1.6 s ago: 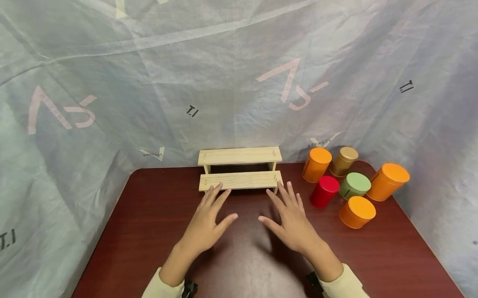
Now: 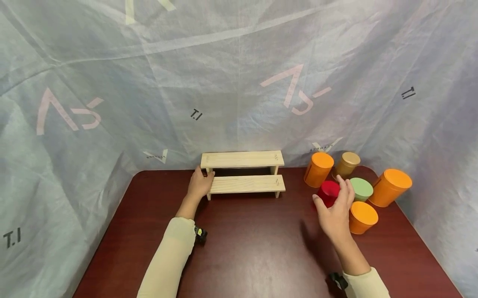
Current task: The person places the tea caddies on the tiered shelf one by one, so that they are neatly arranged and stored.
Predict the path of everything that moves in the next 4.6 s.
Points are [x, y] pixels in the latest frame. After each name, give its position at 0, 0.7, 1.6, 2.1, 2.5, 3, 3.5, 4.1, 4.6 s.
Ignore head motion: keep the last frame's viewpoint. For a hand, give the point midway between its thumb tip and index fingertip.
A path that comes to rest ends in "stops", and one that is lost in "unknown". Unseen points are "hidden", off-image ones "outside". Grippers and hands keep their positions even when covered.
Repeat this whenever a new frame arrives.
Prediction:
red tea caddy: [327, 195] [327, 195] [320, 196] [298, 190] [282, 189] [269, 186] [257, 184] [245, 181] [236, 172]
left hand: [209, 167] [210, 170] [215, 178] stops
right hand: [329, 186] [338, 186] [323, 189] [302, 185] [287, 183] [275, 179] [262, 179] [247, 178] [238, 171]

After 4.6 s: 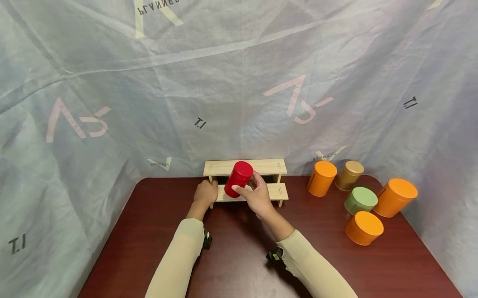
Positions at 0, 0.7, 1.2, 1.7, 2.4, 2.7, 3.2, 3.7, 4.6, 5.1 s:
red tea caddy: [238, 180] [231, 169] [229, 164] [220, 160] [219, 156] stops
right hand: [241, 178] [233, 168] [230, 163] [223, 158] [222, 161] [222, 162] [223, 163] [223, 164] [227, 165] [229, 163]

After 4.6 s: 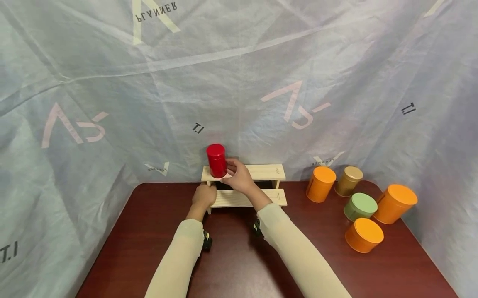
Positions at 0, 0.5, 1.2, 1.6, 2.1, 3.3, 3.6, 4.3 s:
right hand: [225, 169] [227, 167] [236, 170] [243, 173] [256, 175] [296, 171] [306, 172] [327, 177]

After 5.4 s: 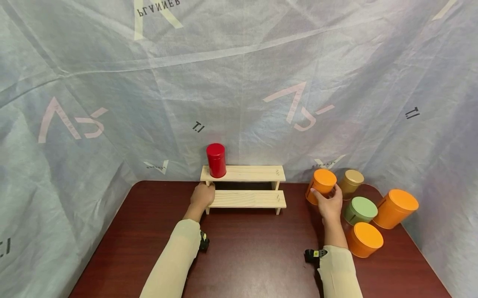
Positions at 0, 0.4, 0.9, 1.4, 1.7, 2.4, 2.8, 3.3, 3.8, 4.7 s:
tall orange tea caddy: [320, 186] [321, 185] [321, 184] [318, 183] [316, 183] [314, 180] [305, 178] [300, 178] [291, 178] [271, 182]
right hand: [326, 186] [325, 184] [327, 180] [323, 180] [322, 179] [319, 175] [310, 175] [304, 174] [295, 175] [275, 179]

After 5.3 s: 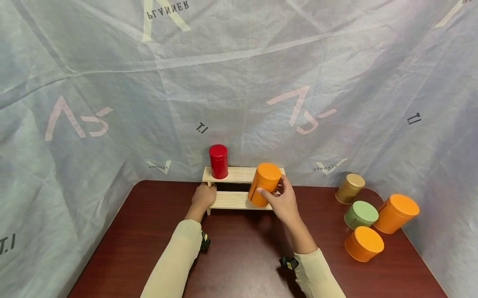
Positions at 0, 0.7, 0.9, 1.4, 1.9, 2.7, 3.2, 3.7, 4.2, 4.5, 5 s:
tall orange tea caddy: [264, 184] [258, 180] [257, 178] [250, 176] [246, 169] [243, 165] [242, 162] stops
right hand: [268, 181] [262, 177] [260, 177] [253, 173] [248, 167] stops

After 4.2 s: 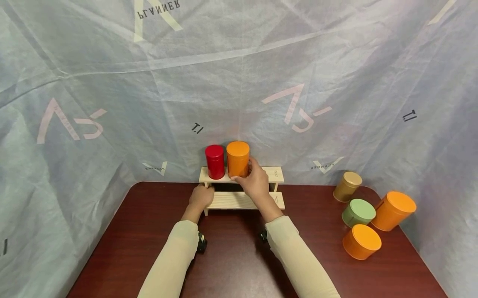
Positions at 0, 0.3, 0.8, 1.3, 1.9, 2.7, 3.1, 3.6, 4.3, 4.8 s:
right hand: [242, 166] [242, 167] [243, 167] [246, 167] [249, 174] [258, 186] [262, 192] [271, 198] [286, 205] [297, 213]

